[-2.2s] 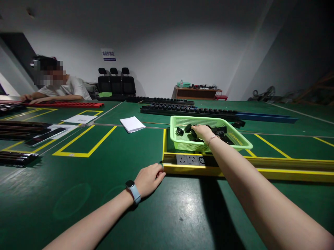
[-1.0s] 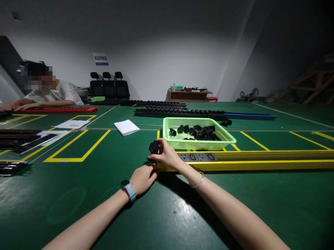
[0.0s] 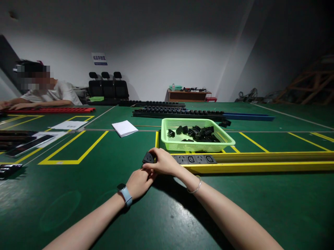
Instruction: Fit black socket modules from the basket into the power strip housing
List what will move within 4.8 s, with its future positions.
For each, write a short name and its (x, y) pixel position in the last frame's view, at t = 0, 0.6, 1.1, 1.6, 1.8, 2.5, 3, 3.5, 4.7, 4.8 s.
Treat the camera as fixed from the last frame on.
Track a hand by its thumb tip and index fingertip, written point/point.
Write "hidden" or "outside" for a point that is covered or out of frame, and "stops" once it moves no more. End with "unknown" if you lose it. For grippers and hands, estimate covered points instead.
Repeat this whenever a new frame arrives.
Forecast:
left hand: (154, 173)/(154, 176) (155, 178)/(152, 187) stops
right hand: (144, 167)/(148, 153) (144, 168)/(148, 154) (145, 169)/(148, 154) (146, 169)/(147, 154) (147, 169)/(147, 153) (148, 170)/(143, 158) (149, 170)/(144, 159) (148, 169)/(151, 161) (148, 161)/(153, 163) (148, 161)/(152, 163)

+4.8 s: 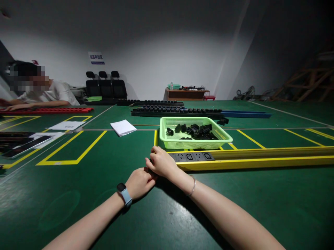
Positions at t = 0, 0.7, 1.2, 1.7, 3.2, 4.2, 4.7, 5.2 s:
long yellow power strip housing: (240, 159) (258, 162) (269, 161) (258, 162) (249, 160) stops
black three-pin socket module: hidden (161, 158) (160, 158) (149, 159) stops
black three-pin socket module: hidden (170, 158) (171, 158) (158, 158) stops
black three-pin socket module: (181, 157) (181, 157) (180, 157) (168, 157) stops
black IEC socket module: (189, 157) (189, 157) (190, 157) (177, 157) stops
black three-pin socket module: (198, 156) (198, 156) (198, 156) (187, 157) stops
black IEC socket module: (208, 156) (208, 156) (208, 157) (196, 157) (197, 155) (200, 155) stops
left hand: (154, 177)/(152, 184) (156, 174)/(152, 177) (156, 172)/(156, 163) (151, 166)/(145, 166) (151, 167)/(144, 169) stops
right hand: (146, 159)/(151, 161) (219, 162)/(216, 160) (225, 163)/(233, 166) (214, 163)/(221, 167) (199, 168)/(192, 159) (199, 168)/(196, 158) stops

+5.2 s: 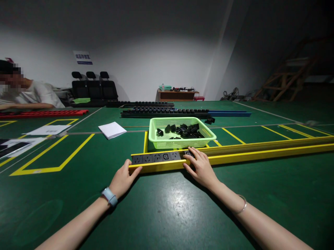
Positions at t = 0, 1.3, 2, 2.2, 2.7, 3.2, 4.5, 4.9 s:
black three-pin socket module: (175, 156) (175, 156) (175, 156) (174, 156) (175, 155) (175, 155) (179, 155) (182, 154)
black IEC socket module: (188, 153) (193, 153) stops
right hand: (186, 164)/(184, 157) (187, 159)/(188, 159) (182, 177)/(177, 163) (181, 176)/(176, 162) (182, 171)/(177, 160) (181, 173)/(177, 161) (184, 166)/(178, 159) (184, 168)/(178, 157)

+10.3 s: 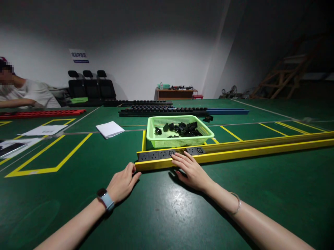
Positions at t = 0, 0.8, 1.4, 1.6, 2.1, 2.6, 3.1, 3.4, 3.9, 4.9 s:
long yellow power strip housing: (231, 151) (231, 150) (231, 150) (231, 150) (231, 151) (235, 150) (240, 150) stops
black three-pin socket module: (144, 157) (144, 157) (144, 157) (144, 157) (144, 157) (151, 155) (156, 155) stops
black three-pin socket module: (153, 156) (153, 156) (153, 156) (153, 156) (153, 156) (160, 154) (165, 154) stops
black three-pin socket module: (163, 154) (163, 154) (163, 154) (163, 154) (163, 154) (170, 153) (174, 152) (174, 152) (178, 152) (185, 151)
black IEC socket module: (172, 153) (180, 152) (183, 151) (183, 151) (183, 151) (188, 150) (193, 150) stops
black three-pin socket module: (192, 151) (192, 151) (192, 151) (192, 151) (192, 151) (196, 148) (201, 149) stops
black IEC socket module: (200, 150) (200, 150) (200, 150) (200, 150) (200, 150) (205, 149) (209, 148) stops
right hand: (178, 171)/(171, 163) (182, 166)/(177, 157) (183, 166)/(178, 155) (182, 169)/(173, 158) (183, 163)/(173, 158) (189, 159)/(180, 156) (185, 169)/(178, 158) (181, 171)/(173, 161) (183, 168)/(177, 159) (184, 164)/(181, 154)

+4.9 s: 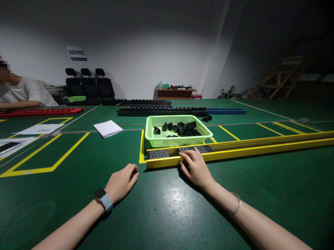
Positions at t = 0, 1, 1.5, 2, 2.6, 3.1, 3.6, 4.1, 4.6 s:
long yellow power strip housing: (238, 149) (238, 150) (240, 150) (249, 149) stops
black three-pin socket module: (154, 154) (154, 154) (159, 154) (170, 154) (171, 154) (171, 154) (171, 154) (171, 154) (174, 153)
black three-pin socket module: (164, 153) (164, 153) (168, 153) (179, 152) (182, 151) (188, 150) (190, 149) stops
black three-pin socket module: (183, 150) (183, 150) (187, 149) (197, 149) stops
black IEC socket module: (192, 149) (192, 149) (196, 149) (206, 149) stops
black three-pin socket module: (200, 149) (200, 149) (204, 148) (214, 148) stops
black IEC socket module: (208, 148) (208, 148) (212, 147) (222, 147) stops
right hand: (183, 163)/(179, 154) (184, 162)/(171, 156) (190, 162)/(177, 157) (189, 164)/(184, 155) (184, 167)/(179, 158) (185, 163)/(183, 154) (186, 163)/(184, 153) (182, 174)/(174, 161) (183, 172)/(175, 159)

